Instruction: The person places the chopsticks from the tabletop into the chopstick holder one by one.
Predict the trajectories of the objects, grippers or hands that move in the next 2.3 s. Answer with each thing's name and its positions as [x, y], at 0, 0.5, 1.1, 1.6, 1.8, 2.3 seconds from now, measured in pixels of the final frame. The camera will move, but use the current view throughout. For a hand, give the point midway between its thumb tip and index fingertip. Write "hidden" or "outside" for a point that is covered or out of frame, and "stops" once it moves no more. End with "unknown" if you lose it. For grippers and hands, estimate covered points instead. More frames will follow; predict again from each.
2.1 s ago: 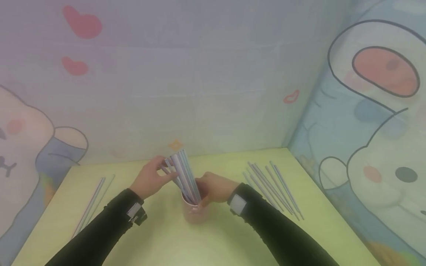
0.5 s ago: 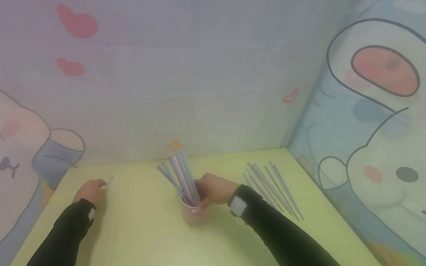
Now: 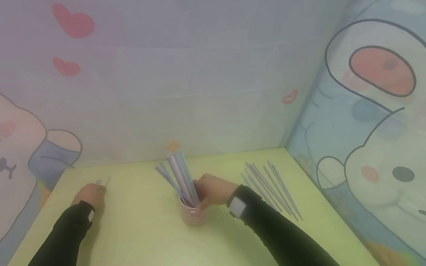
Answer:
pale green chopstick: [106, 184] [106, 188] [103, 202] [104, 211] [108, 206] hidden
left hand: [117, 186] [119, 189] [118, 190] [117, 181] [117, 177] unknown

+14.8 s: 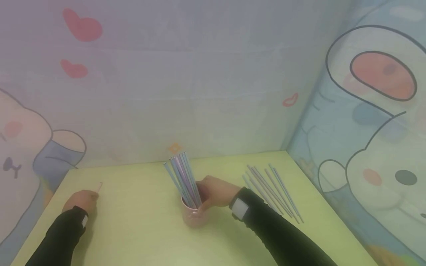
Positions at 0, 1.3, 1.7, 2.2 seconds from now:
pink chopstick: [97, 192] [123, 203] [139, 187] [153, 173]
left hand: [111, 192] [134, 171] [142, 158] [151, 151]

